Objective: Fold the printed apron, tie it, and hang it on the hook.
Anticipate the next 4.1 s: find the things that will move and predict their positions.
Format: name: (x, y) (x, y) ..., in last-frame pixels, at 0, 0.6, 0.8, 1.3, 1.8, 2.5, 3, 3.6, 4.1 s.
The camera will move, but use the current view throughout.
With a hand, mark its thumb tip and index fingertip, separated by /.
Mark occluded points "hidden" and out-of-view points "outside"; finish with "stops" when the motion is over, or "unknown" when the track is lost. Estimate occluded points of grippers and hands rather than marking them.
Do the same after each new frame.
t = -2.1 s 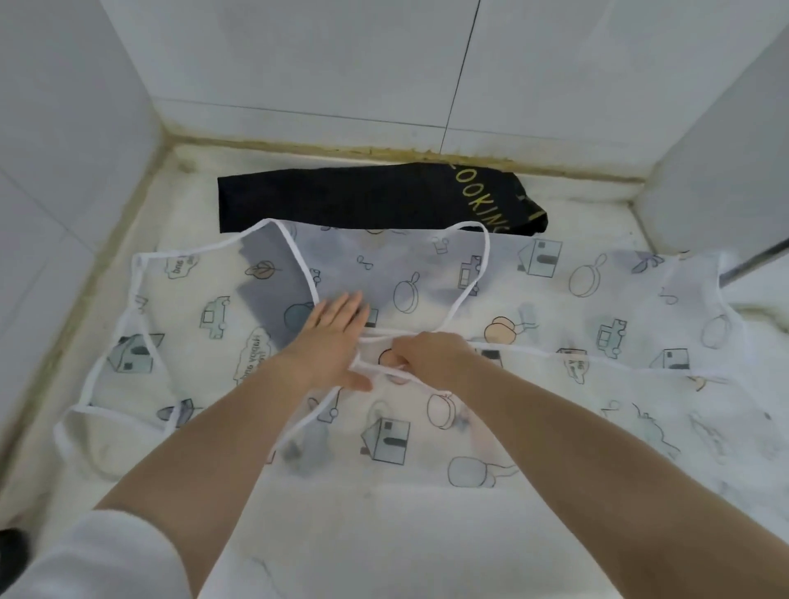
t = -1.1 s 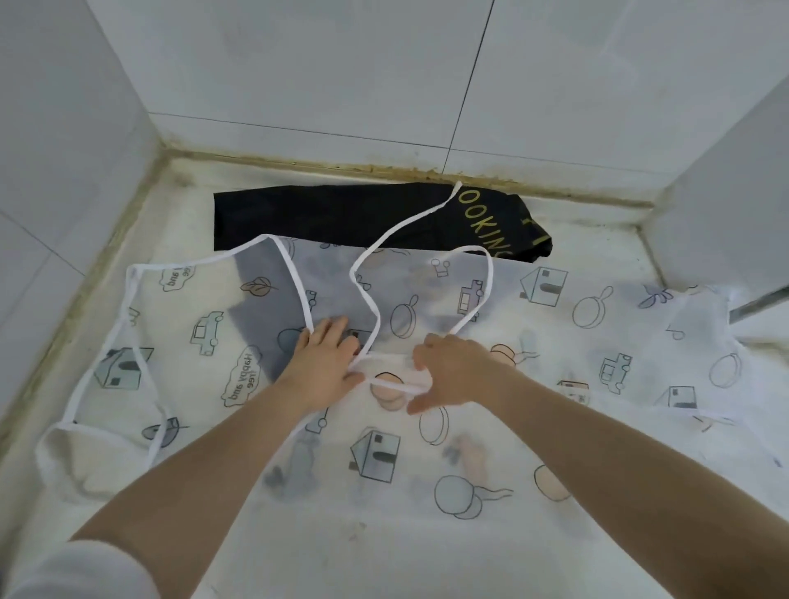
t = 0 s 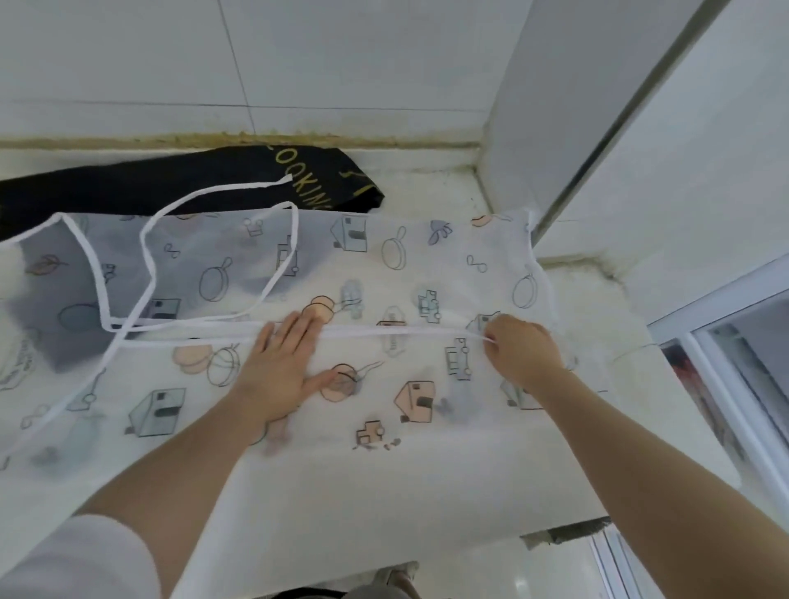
white translucent printed apron: (247, 333) (313, 364) (304, 359) (292, 361) (286, 367) (270, 357) (272, 348) (271, 338) (254, 328)
left hand: (338, 370)/(316, 312) (468, 343)/(438, 293) (467, 339)/(434, 291) (447, 349)/(424, 298) (432, 350)/(414, 302) (398, 283)/(381, 255) (370, 344)/(349, 300) (244, 405)/(235, 367) (237, 406)/(250, 348)
right hand: (487, 335)/(487, 341) (487, 352)/(512, 357) (494, 285)/(486, 250) (498, 268)/(503, 279) (507, 263)/(498, 245) (422, 330)/(415, 299) (411, 315)/(406, 299) (407, 339)/(409, 316) (269, 424)/(281, 361)

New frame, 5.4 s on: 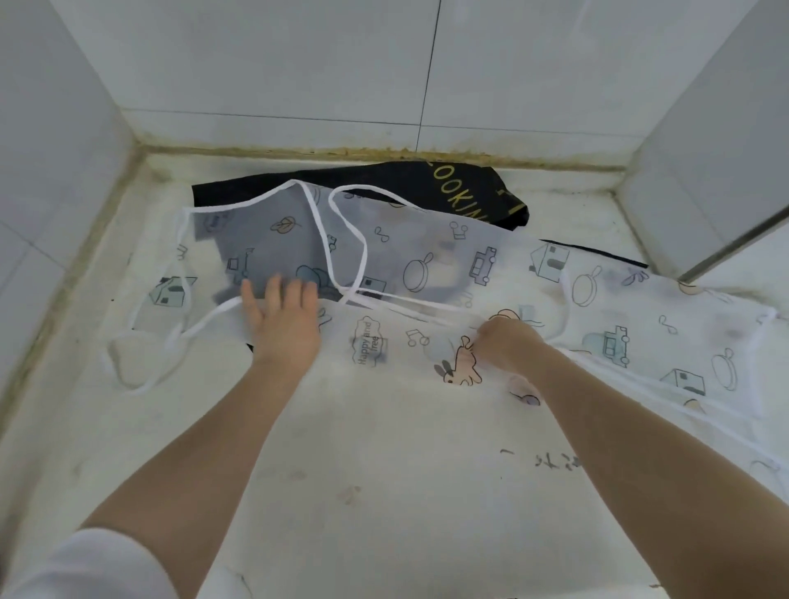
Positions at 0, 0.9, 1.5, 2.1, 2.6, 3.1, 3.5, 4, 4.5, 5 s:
white translucent printed apron: (432, 309) (401, 298) (402, 304) (412, 304) (434, 303) (453, 303) (459, 306) (455, 313) (475, 322) (437, 326)
left hand: (295, 320)/(307, 279) (384, 344)/(392, 298) (483, 362)/(508, 340) (534, 337)/(501, 324) (561, 353)/(524, 318) (533, 319)/(527, 329) (544, 317)/(522, 315) (571, 384)/(514, 319) (559, 368)/(557, 333) (406, 368)/(373, 287)
right hand: (486, 343)/(482, 350) (535, 370)/(503, 347) (605, 366)/(576, 369) (604, 344)/(594, 330) (687, 351)/(676, 352) (700, 353)/(682, 341) (719, 333)/(710, 351) (719, 360)/(712, 363) (576, 366)/(564, 357) (517, 336)/(498, 326)

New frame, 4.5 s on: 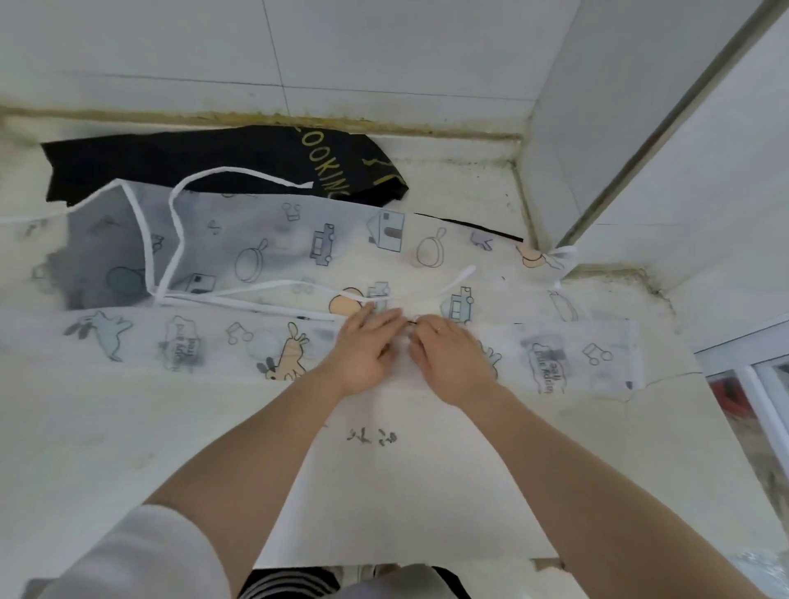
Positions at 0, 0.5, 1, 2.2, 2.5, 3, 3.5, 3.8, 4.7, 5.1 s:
white translucent printed apron: (308, 294) (275, 297) (229, 292) (263, 293) (294, 287) (278, 282) (303, 282) (292, 281) (277, 310) (276, 313)
left hand: (397, 343)/(405, 307) (233, 340)/(209, 256) (195, 327)/(191, 246) (215, 321)/(218, 275) (141, 300)/(135, 276) (113, 279)/(87, 297) (246, 315)/(242, 261) (232, 313)/(257, 231) (212, 315)/(202, 238) (197, 305)/(138, 234)
right hand: (408, 341)/(412, 332) (358, 309)/(347, 299) (266, 149)/(265, 153) (204, 313)/(247, 270) (249, 276)/(283, 253) (229, 287)/(248, 260) (267, 261)/(263, 253) (308, 218)/(303, 187) (236, 300)/(232, 247) (293, 269)/(310, 242)

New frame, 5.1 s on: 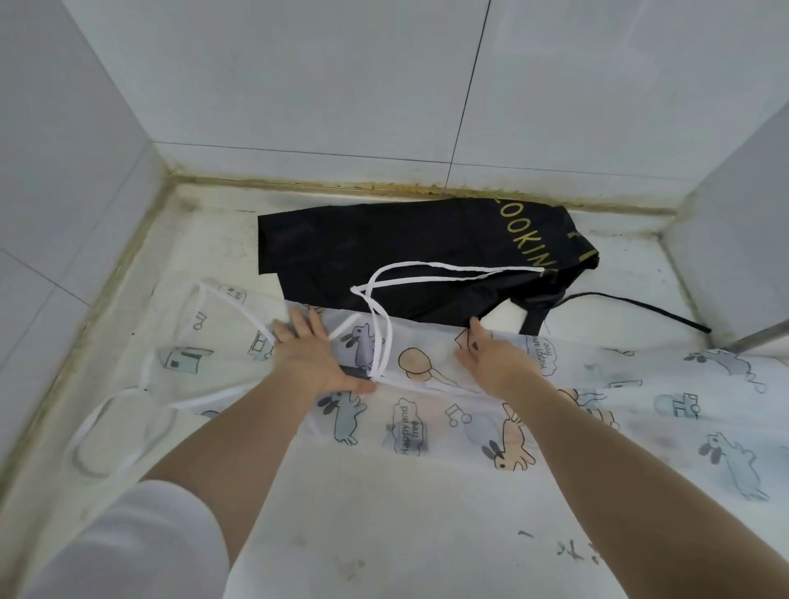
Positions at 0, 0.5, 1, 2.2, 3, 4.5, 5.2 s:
white translucent printed apron: (450, 395) (438, 396) (429, 393) (473, 404) (495, 404) (497, 388) (492, 414)
left hand: (375, 385)/(310, 305) (418, 371)/(412, 304) (412, 369)/(394, 324) (655, 410)/(612, 393) (601, 397)/(590, 359) (406, 386)/(392, 355) (422, 442)/(403, 401)
right hand: (465, 348)/(473, 317) (460, 359)/(475, 314) (522, 368)/(525, 333) (714, 443)/(669, 388) (653, 411)/(627, 358) (514, 402)/(513, 379) (483, 469)/(456, 405)

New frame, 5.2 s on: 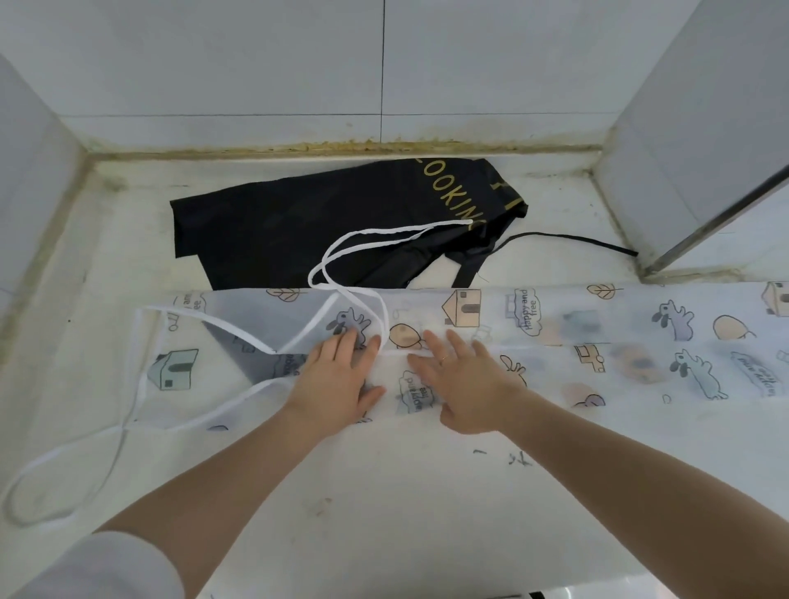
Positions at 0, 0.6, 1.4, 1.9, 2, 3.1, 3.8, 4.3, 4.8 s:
white translucent printed apron: (444, 352) (441, 339) (423, 320) (411, 314) (411, 316) (426, 328) (426, 327) (416, 329) (418, 335)
left hand: (379, 386)/(361, 354) (318, 362)/(348, 358) (317, 297)/(317, 295) (317, 296)/(303, 305) (316, 298)/(303, 305) (193, 357)/(196, 345) (283, 295)/(267, 296) (328, 300)/(312, 305) (408, 314)/(406, 309)
right hand: (439, 403)/(409, 349) (437, 346)/(444, 354) (337, 297)/(358, 294) (414, 219)/(405, 216) (427, 209)/(423, 196) (354, 316)/(363, 310) (351, 300)/(362, 307) (358, 305)/(357, 297) (411, 310)/(424, 301)

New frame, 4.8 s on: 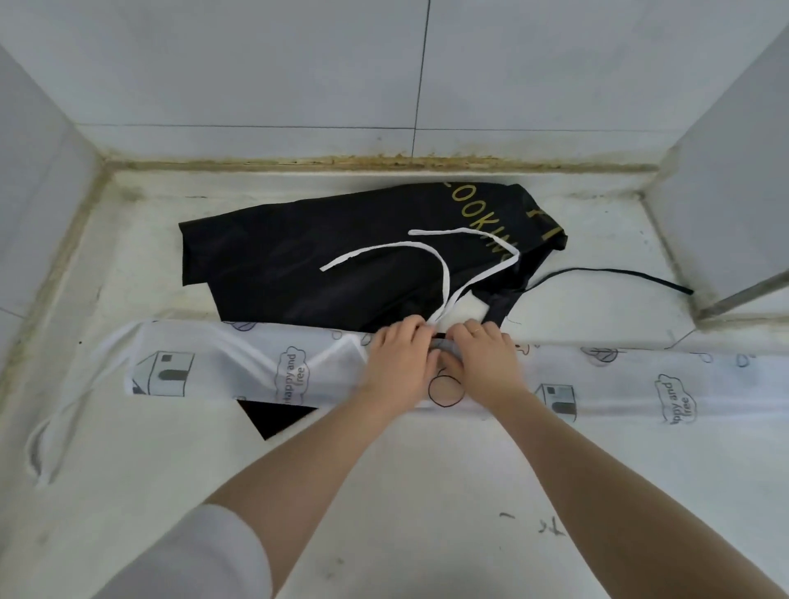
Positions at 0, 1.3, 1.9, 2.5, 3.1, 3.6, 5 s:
white translucent printed apron: (444, 373) (431, 396) (442, 402) (489, 413) (520, 422) (539, 425) (567, 426)
left hand: (435, 353)/(432, 343) (398, 358)/(375, 345) (464, 378)/(471, 348) (508, 386)/(495, 394) (691, 444)/(638, 431) (692, 450)/(643, 403) (784, 490)/(751, 423)
right hand: (437, 345)/(452, 334) (469, 369)/(476, 363) (534, 380)/(538, 377) (631, 396)/(663, 418) (667, 404)/(666, 398) outside outside/(787, 431)

